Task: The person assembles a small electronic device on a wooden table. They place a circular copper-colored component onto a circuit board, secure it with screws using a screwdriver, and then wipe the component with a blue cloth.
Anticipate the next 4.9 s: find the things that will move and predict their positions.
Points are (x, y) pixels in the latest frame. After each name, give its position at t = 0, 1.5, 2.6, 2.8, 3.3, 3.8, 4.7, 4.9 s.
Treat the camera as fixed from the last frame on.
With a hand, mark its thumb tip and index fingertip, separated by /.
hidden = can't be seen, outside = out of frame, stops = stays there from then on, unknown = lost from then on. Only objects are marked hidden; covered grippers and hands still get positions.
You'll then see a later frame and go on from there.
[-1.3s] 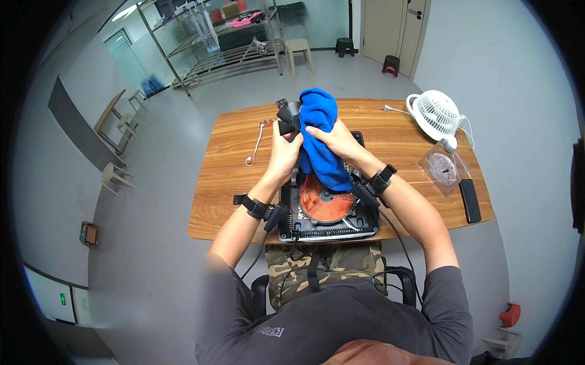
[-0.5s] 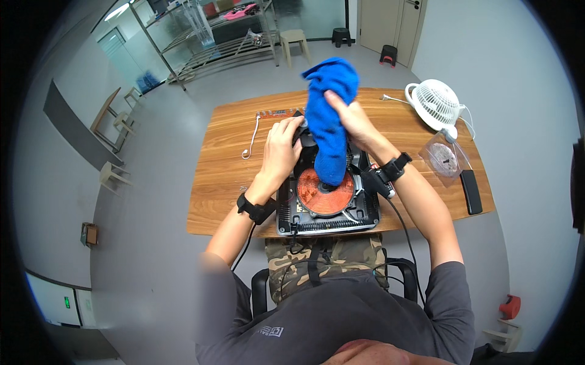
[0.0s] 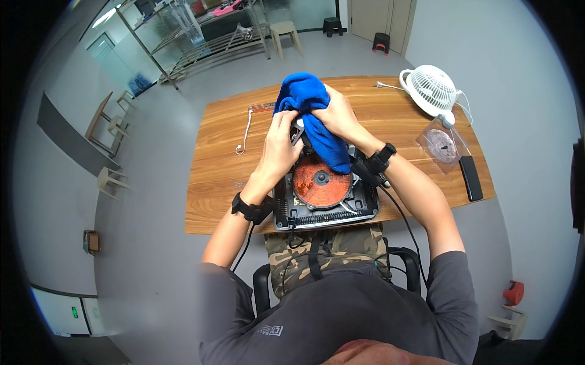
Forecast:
blue cloth: (311, 111) (401, 136) stops
black cooling fan: (300, 127) (322, 128) (325, 136) (326, 138) (327, 143) (326, 144) (309, 146) (307, 146)
left hand: (296, 135)/(296, 112) (307, 137)/(326, 119) (304, 146)/(305, 134) (304, 149)/(305, 138) (304, 153)/(305, 142) (302, 153)/(302, 143) (294, 160)/(294, 151) (294, 163)/(297, 151)
right hand: (310, 110)/(309, 88) (345, 131)/(339, 114) (345, 143)/(341, 131) (344, 144)/(340, 132) (351, 143)/(341, 136) (351, 144)/(342, 137) (327, 150)/(316, 147) (323, 154)/(313, 148)

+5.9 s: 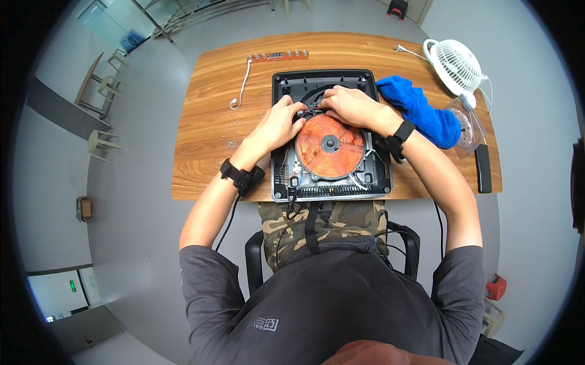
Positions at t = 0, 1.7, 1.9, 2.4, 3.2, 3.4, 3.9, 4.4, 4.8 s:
thin red wire with white connector: (285, 155) (294, 147) (295, 148) (292, 135) (270, 111) (269, 112) (290, 146) stops
left hand: (303, 120)/(304, 108) (289, 178)/(292, 171) (288, 172)/(292, 166) (259, 125)/(269, 121) (236, 111)/(242, 106) (236, 114)/(241, 110) (275, 157)/(281, 155) (285, 163)/(288, 159) (291, 168)/(291, 163)
right hand: (329, 114)/(322, 106) (328, 120)/(307, 110) (324, 117)/(306, 108) (319, 117)/(305, 104) (318, 126)/(292, 114) (316, 126)/(292, 114) (311, 129)/(295, 116) stops

